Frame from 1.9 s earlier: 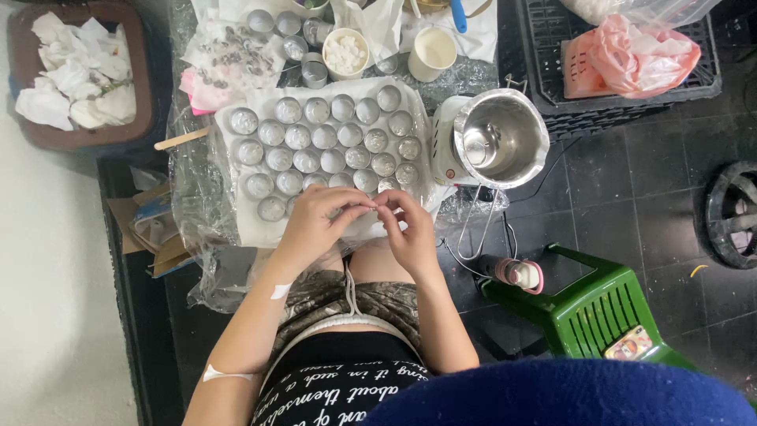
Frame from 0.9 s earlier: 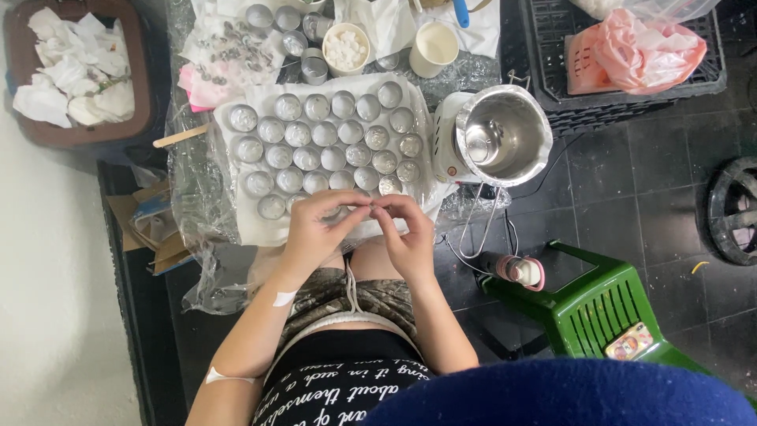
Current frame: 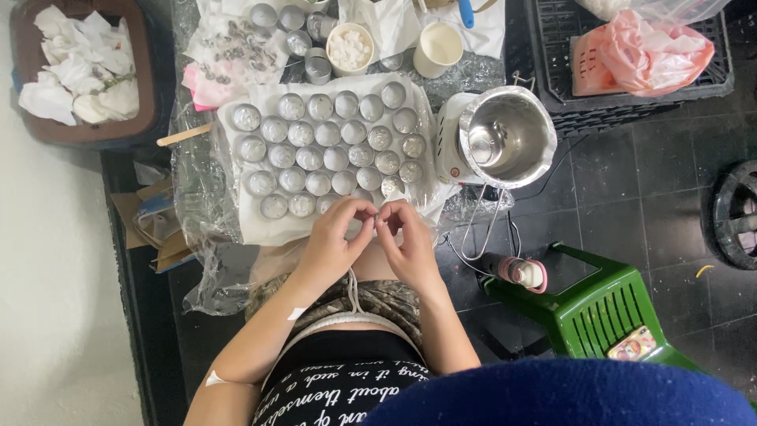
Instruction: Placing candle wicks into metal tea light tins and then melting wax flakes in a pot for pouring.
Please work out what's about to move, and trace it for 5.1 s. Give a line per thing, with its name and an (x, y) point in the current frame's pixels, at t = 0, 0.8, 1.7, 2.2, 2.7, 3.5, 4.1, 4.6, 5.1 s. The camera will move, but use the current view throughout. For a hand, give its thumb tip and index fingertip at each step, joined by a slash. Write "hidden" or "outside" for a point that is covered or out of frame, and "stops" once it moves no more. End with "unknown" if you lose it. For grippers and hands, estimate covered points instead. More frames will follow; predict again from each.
short candle wick with metal tab: (375, 219) (330, 154) (337, 156) (336, 155) (335, 156) (335, 156) (332, 165) stops
short candle wick with metal tab: hidden (389, 213) (384, 217) (384, 217) (383, 217) (381, 217) (372, 211) (360, 198) (340, 188)
left hand: (373, 222)/(371, 209) (326, 157)/(327, 149) (327, 160)/(328, 163) (321, 156)/(334, 150) (331, 158)/(331, 155) (317, 159)/(327, 158) (368, 226)/(366, 204) (349, 219)/(342, 197) (290, 213)/(278, 196)
right hand: (378, 223)/(382, 217) (388, 216)/(392, 211) (382, 219)/(387, 215) (382, 220)/(387, 214) (382, 220)/(386, 215) (380, 221)/(385, 215) (378, 211)/(382, 207) (367, 203)/(365, 196) (345, 192)/(344, 186)

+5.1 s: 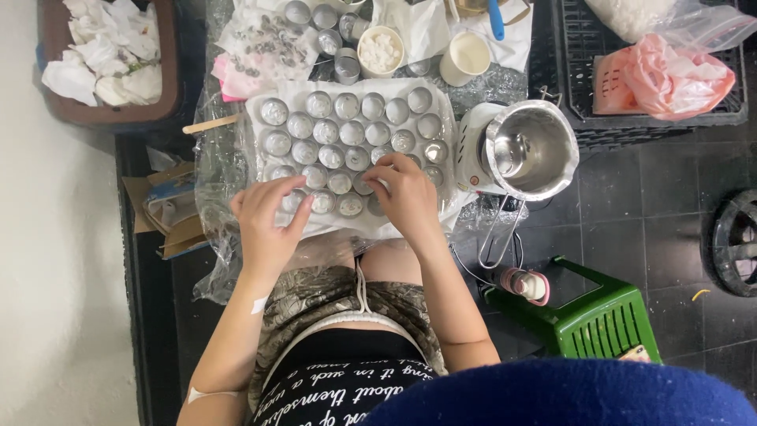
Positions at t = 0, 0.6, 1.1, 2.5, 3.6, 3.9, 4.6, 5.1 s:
short candle wick with metal tab: hidden hidden hidden hidden (261, 55) (291, 89) (426, 132) (391, 129)
short candle wick with metal tab: hidden hidden hidden hidden (235, 23) (282, 84) (338, 153) (337, 183)
left hand: (313, 201)/(303, 183) (313, 201)/(304, 185) (289, 175)/(284, 155) (253, 65)/(255, 63) (232, 29)/(240, 26) (274, 84)/(283, 74) (333, 162)/(337, 153) (337, 192)/(331, 180)
right hand: (368, 184)/(368, 178) (368, 186)/(367, 181) (390, 164)/(391, 150) (289, 84)/(274, 72) (269, 69)/(263, 59) (301, 99)/(294, 85) (428, 140)/(429, 134) (392, 132)/(393, 128)

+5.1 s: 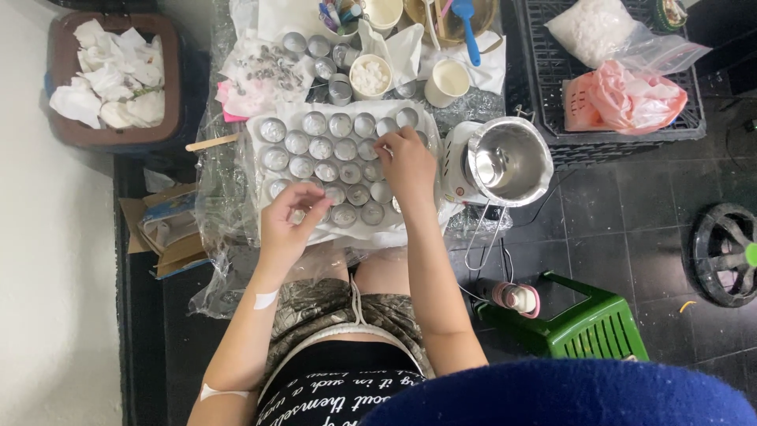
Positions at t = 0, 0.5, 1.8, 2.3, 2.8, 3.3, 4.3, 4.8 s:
short candle wick with metal tab: (328, 196) (327, 203) (357, 163) (359, 160) (381, 142) (372, 148) stops
short candle wick with metal tab: hidden hidden hidden hidden (333, 154) (328, 165) (346, 177) (351, 181)
left hand: (327, 205)/(321, 193) (326, 208)/(320, 198) (354, 170)/(350, 163) (356, 166)/(354, 157) (336, 164)/(332, 149) (330, 174)/(327, 161) (343, 184)/(339, 146) (348, 185)/(340, 158)
right hand: (378, 150)/(380, 146) (372, 151)/(372, 152) (365, 165)/(365, 159) (366, 166)/(368, 153) (376, 147)/(378, 143) (376, 147)/(376, 149) (350, 184)/(347, 169) (359, 189)/(357, 178)

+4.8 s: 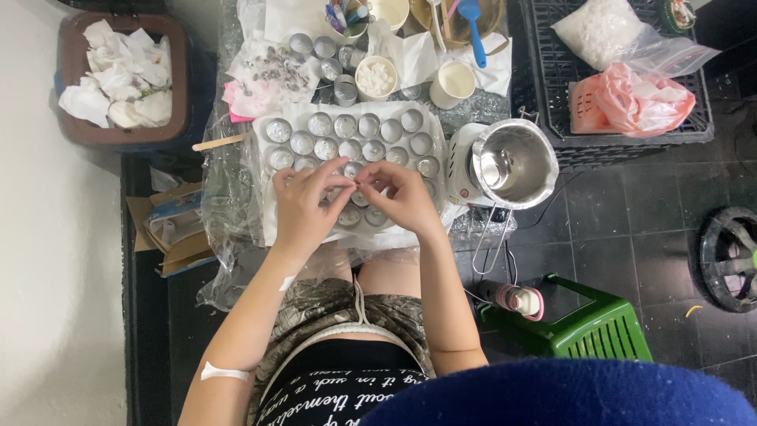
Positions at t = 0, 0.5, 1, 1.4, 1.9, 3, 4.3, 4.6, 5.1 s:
short candle wick with metal tab: (356, 182) (344, 160) (355, 136) (355, 137) (355, 135) hidden hidden hidden hidden
short candle wick with metal tab: hidden hidden hidden hidden hidden (245, 86) (394, 166) (399, 116) (398, 121)
left hand: (353, 187)/(345, 159) (348, 165)/(334, 152) (341, 143)/(347, 134) (342, 141)/(350, 133) (343, 140)/(353, 127) (246, 95)/(245, 88) (388, 169)/(386, 163) (394, 126)/(396, 120) (390, 127)/(388, 124)
right hand: (364, 190)/(362, 179) (373, 171)/(373, 158) (389, 169)/(395, 151) (386, 171)/(391, 154) (384, 172)/(389, 155) (337, 149)/(340, 131) (405, 180)/(415, 162) (409, 186)/(416, 169) (405, 189)/(410, 176)

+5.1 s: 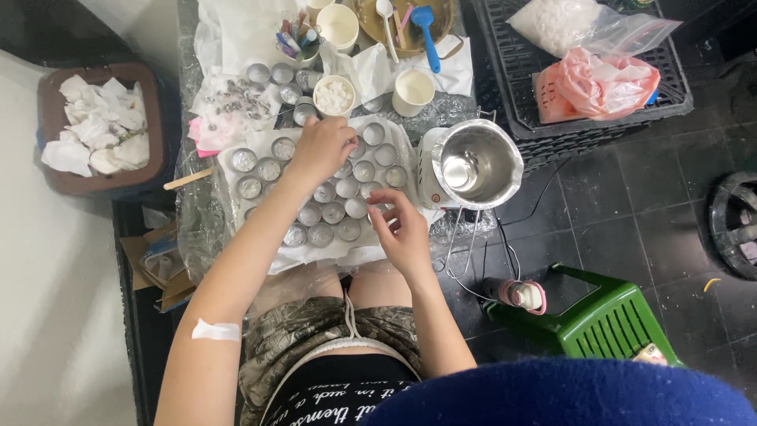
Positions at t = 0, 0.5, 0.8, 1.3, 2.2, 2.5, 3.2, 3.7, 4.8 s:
left hand: (354, 148)/(351, 146) (354, 147)/(352, 143) (351, 148)/(355, 138) (349, 148)/(350, 146) (359, 149)/(354, 150) (353, 148)/(349, 152) (286, 122)/(284, 110) (220, 143)/(218, 126) (236, 138)/(227, 121)
right hand: (370, 209)/(374, 196) (370, 212)/(373, 198) (368, 211)/(370, 198) (364, 211)/(366, 199) (368, 211)/(369, 198) (366, 212)/(368, 200) (365, 209)/(366, 195) (297, 150)/(277, 139) (248, 105)/(246, 100)

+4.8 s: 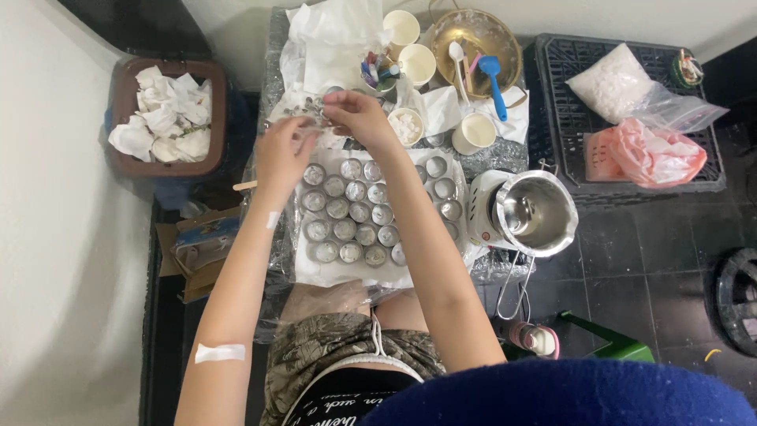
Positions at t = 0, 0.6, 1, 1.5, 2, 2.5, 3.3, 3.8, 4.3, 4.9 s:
short candle wick with metal tab: (319, 123) (371, 202) (381, 223) (406, 233) (439, 198) (445, 209) (443, 208) (434, 218) hidden hidden
short candle wick with metal tab: hidden hidden hidden hidden hidden hidden hidden hidden (321, 122) (357, 133)
left hand: (316, 137)/(311, 121) (363, 202)/(358, 188) (368, 222)/(363, 214) (395, 232)/(386, 219) (419, 204)/(429, 195) (426, 209)/(436, 206) (424, 204)/(443, 191) (315, 148)/(308, 148) (321, 138)/(318, 133) (357, 141)/(356, 134)
right hand: (330, 109)/(328, 104) (370, 211)/(372, 199) (382, 229)/(384, 219) (406, 241)/(405, 229) (428, 261)/(432, 248) (427, 263)/(429, 253) (425, 266)/(429, 254) (405, 248)/(407, 237) (379, 187)/(380, 176) (411, 213)/(411, 197)

